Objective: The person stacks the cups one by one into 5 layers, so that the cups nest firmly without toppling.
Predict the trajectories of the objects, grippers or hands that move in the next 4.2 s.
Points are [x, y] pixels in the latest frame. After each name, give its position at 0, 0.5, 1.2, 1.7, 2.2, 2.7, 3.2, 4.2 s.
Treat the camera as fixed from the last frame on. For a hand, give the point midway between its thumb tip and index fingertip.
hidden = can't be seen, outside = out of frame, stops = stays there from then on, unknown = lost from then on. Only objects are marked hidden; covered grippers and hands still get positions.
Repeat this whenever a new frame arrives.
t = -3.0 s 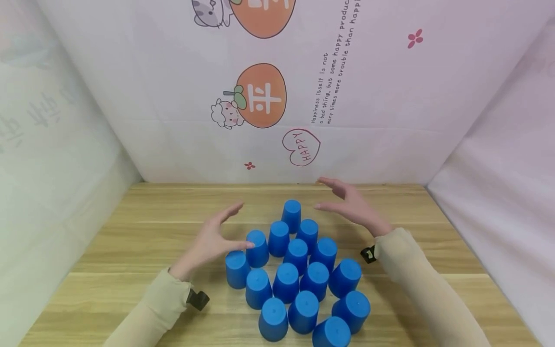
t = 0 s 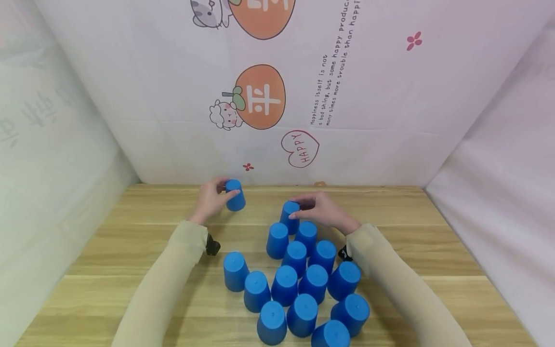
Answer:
blue plastic cup: [290, 217] [290, 216] [289, 217] [289, 216] [279, 206] [265, 197] [259, 194] [255, 194]
blue plastic cup: [306, 236] [306, 236] [306, 236] [306, 236] [306, 236] [299, 233] [294, 232] [293, 232]
left hand: [240, 185] [236, 185] [241, 248] [245, 262] stops
right hand: [294, 208] [295, 208] [294, 209] [295, 208] [285, 199] [268, 189] [260, 186] [264, 181]

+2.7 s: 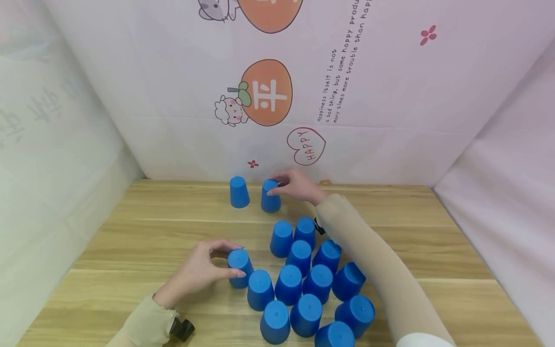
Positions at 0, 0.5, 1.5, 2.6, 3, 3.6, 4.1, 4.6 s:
blue plastic cup: [240, 268] [240, 269] [241, 269] [240, 269] [240, 269] [239, 251] [250, 219] [267, 193]
left hand: [248, 261] [248, 261] [249, 261] [249, 261] [249, 261] [247, 244] [255, 210] [272, 183]
right hand: [273, 187] [265, 184] [269, 179] [305, 215] [304, 226] stops

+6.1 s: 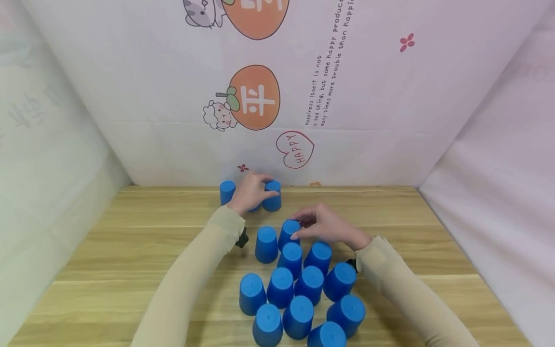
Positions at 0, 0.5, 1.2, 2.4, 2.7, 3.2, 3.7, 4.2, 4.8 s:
blue plastic cup: [290, 234] [289, 235] [289, 234] [290, 234] [291, 230] [296, 210] [293, 196] stops
left hand: [282, 186] [279, 186] [268, 180] [275, 236] stops
right hand: [295, 230] [295, 230] [295, 230] [294, 230] [297, 224] [302, 201] [298, 188] [295, 187] [302, 187]

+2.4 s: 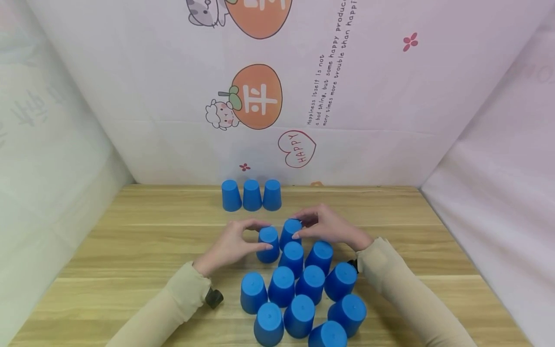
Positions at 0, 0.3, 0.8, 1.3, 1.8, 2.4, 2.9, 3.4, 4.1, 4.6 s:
blue plastic cup: [291, 233] [293, 229] [298, 209] [295, 196] stops
blue plastic cup: [320, 256] [320, 256] [320, 256] [320, 256] [320, 256] [320, 256] [320, 256] [320, 256] [319, 255] [323, 241]
right hand: [296, 229] [299, 224] [304, 200] [300, 187] [297, 186] [304, 187] [321, 210] [327, 246] [326, 247] [331, 231]

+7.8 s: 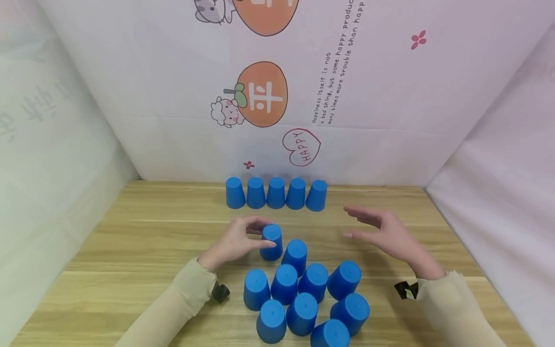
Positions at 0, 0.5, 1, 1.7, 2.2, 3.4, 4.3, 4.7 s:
blue plastic cup: [271, 242] [271, 243] [269, 235] [265, 225] [246, 179] [246, 169] stops
blue plastic cup: [344, 280] [344, 280] [344, 280] [344, 280] hidden [344, 280] [344, 279] [342, 255]
right hand: [352, 220] [351, 248] [350, 273] [349, 274] unknown

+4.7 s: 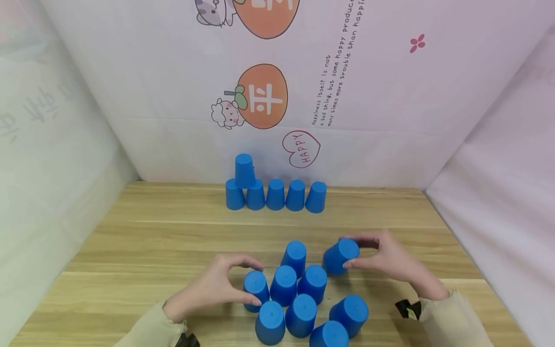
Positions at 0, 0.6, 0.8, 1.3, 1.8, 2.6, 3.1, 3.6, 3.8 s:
blue plastic cup: [341, 256] [330, 188] [325, 173] [313, 167] [313, 172] stops
right hand: [348, 250] [338, 182] [333, 167] [317, 161] [316, 164] [327, 154] [332, 166] [318, 208] [309, 230]

